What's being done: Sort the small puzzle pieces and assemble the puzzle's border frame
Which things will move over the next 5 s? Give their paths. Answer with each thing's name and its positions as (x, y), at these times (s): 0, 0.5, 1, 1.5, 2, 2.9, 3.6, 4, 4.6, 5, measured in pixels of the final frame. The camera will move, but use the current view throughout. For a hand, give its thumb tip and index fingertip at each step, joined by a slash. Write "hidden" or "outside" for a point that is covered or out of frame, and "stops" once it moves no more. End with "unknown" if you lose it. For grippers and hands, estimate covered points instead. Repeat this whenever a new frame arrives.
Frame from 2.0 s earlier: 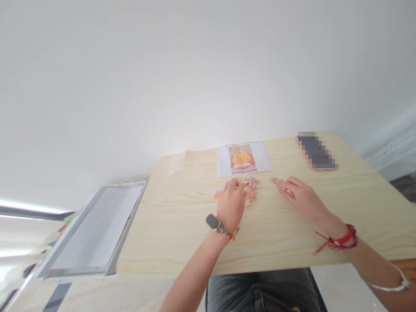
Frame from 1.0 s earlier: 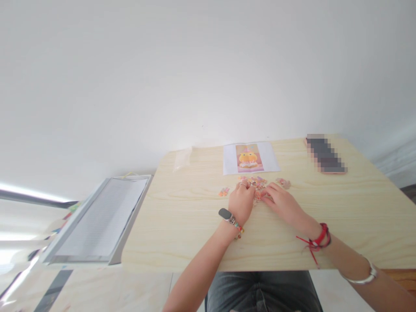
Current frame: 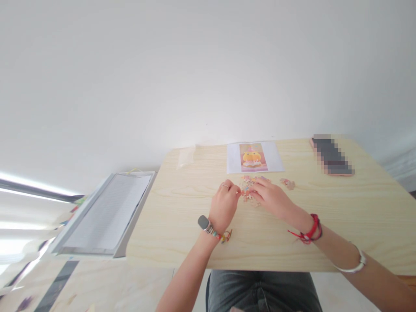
small orange-pink puzzle piece: (242, 193) (224, 192) hidden hidden hidden hidden hidden hidden hidden hidden
small pink puzzle piece: hidden hidden (255, 199) (259, 200) (261, 202) (270, 207) (268, 206) (285, 193) hidden hidden
left hand: (238, 193)/(239, 194) (223, 194)/(225, 192) (247, 202)/(252, 201) (252, 201)/(255, 200) (256, 203)/(256, 202) (268, 207)/(266, 206) (266, 206)/(264, 206) (279, 197)/(279, 195) (258, 209)/(261, 206) (262, 206)/(263, 207)
right hand: (251, 192)/(250, 196) (258, 190)/(257, 193) (257, 206)/(258, 206) (261, 198)/(259, 201) (264, 200)/(263, 207) (272, 209)/(272, 210) (272, 208)/(269, 209) (288, 196)/(284, 195) (282, 203)/(276, 201) (273, 204)/(272, 210)

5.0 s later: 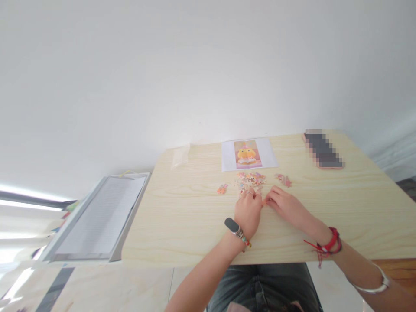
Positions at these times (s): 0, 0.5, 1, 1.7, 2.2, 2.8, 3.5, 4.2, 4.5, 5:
small orange puzzle piece: (264, 203) (242, 196) (221, 193) (221, 193) hidden hidden hidden hidden hidden hidden
small patterned puzzle piece: hidden hidden hidden (249, 201) (234, 198) (226, 198) (216, 198) stops
small pink puzzle piece: hidden hidden hidden hidden hidden (256, 199) (250, 204) (249, 206) (259, 202) (290, 183)
left hand: (258, 202)/(259, 203) (236, 199)/(238, 202) (215, 196)/(217, 194) (248, 207)/(246, 205) (230, 204)/(231, 200) (226, 205)/(228, 197) (245, 204)/(247, 207) (243, 207)/(244, 209) (254, 203)/(254, 204) (266, 192)/(268, 191)
right hand: (269, 200)/(268, 205) (249, 195)/(248, 199) (238, 191)/(235, 192) (254, 203)/(252, 205) (240, 201)/(237, 201) (261, 199)/(256, 200) (256, 206)/(254, 210) (254, 205)/(252, 209) (266, 203)/(263, 206) (292, 184)/(290, 186)

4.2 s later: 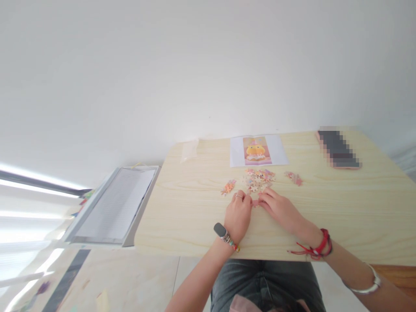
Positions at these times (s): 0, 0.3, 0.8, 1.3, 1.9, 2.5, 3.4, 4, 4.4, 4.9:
small pink puzzle piece: (255, 203) (266, 199) (299, 182) hidden hidden hidden hidden hidden hidden hidden
small orange puzzle piece: hidden hidden hidden (262, 195) (258, 196) (225, 196) (224, 195) (224, 195) (224, 195) hidden
small pale pink puzzle piece: hidden hidden hidden hidden hidden hidden (266, 191) (267, 196) (261, 199) (278, 190)
left hand: (250, 203)/(250, 206) (261, 200)/(261, 201) (274, 189)/(276, 188) (249, 202)/(251, 197) (250, 196)/(252, 199) (221, 200)/(223, 201) (260, 195)/(261, 195) (260, 199)/(260, 201) (256, 201)/(256, 204) (272, 190)/(271, 193)
right hand: (261, 202)/(259, 206) (274, 200)/(271, 204) (302, 183)/(299, 184) (269, 197)/(265, 198) (262, 195)/(262, 199) (236, 194)/(234, 196) (268, 193)/(269, 193) (271, 195)/(270, 200) (267, 199)/(265, 204) (284, 191)/(281, 193)

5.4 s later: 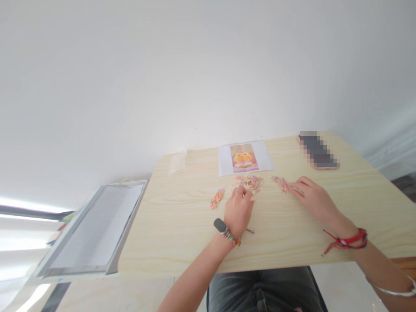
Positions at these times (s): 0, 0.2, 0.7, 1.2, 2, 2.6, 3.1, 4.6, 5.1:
small orange-pink puzzle piece: hidden hidden (265, 193) (287, 188) (212, 210) (212, 209) (212, 209) (212, 209) hidden
small beige patterned puzzle piece: hidden hidden hidden hidden hidden hidden (252, 197) (273, 195) (221, 205)
left hand: (250, 202)/(252, 199) (239, 209)/(241, 204) (263, 202)/(265, 201) (280, 189)/(281, 189) (209, 211)/(212, 213) (243, 204)/(246, 203) (246, 200)/(249, 199) (267, 195)/(267, 196) (215, 207)/(218, 207)
right hand: (291, 190)/(287, 191) (274, 201)/(270, 202) (299, 190)/(296, 190) (290, 189)/(287, 192) (219, 206)/(219, 208) (258, 201)/(257, 198) (258, 199)/(257, 204) (281, 197)/(279, 200) (228, 202)/(229, 206)

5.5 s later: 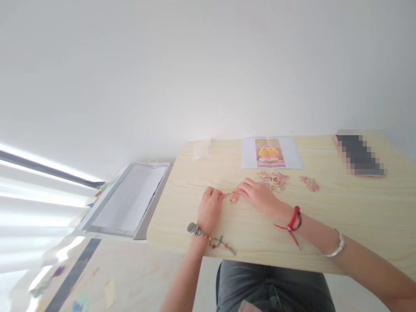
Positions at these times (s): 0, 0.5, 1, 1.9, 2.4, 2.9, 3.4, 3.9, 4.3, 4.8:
small purple puzzle piece: hidden hidden (279, 200) (292, 197) (318, 190) (317, 191) stops
left hand: (221, 195)/(223, 197) (255, 198)/(259, 194) (267, 198)/(273, 196) (282, 194)/(283, 197) (306, 189)/(310, 186) (262, 194)/(261, 194) (263, 195)/(264, 195) (263, 195)/(265, 196) (264, 195)/(266, 196) (273, 195)/(273, 194)
right hand: (242, 192)/(240, 194) (286, 200)/(284, 200) (282, 198)/(282, 205) (297, 201)/(294, 203) (316, 193)/(313, 191) (289, 195)/(284, 195) (279, 190)/(278, 192) (279, 191)/(278, 196) (278, 192)/(277, 197) (286, 192)/(280, 196)

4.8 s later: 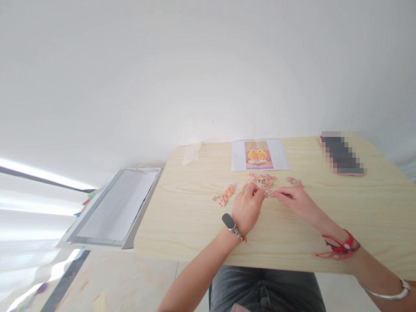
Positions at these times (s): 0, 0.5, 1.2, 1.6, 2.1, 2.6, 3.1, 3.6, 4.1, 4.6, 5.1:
small pastel puzzle piece: (269, 194) (267, 204) (220, 199) (218, 196) hidden hidden hidden hidden hidden hidden hidden
small pink puzzle piece: hidden hidden hidden hidden hidden hidden (269, 194) (268, 196) (293, 198) (304, 190) hidden
left hand: (262, 197)/(262, 196) (259, 204)/(260, 207) (215, 200)/(218, 201) (215, 197)/(217, 195) (246, 199)/(247, 198) (256, 202)/(259, 199) (263, 198)/(264, 198) (263, 201)/(263, 201) (285, 198)/(285, 199) (296, 191)/(296, 189) (236, 206)/(238, 199)
right hand: (274, 194)/(270, 197) (275, 208)/(270, 209) (226, 199)/(228, 202) (241, 199)/(239, 201) (274, 195)/(270, 194) (271, 195)/(269, 197) (272, 192)/(269, 195) (273, 195)/(272, 200) (299, 199)/(296, 202) (307, 193)/(305, 196) (277, 200)/(272, 200)

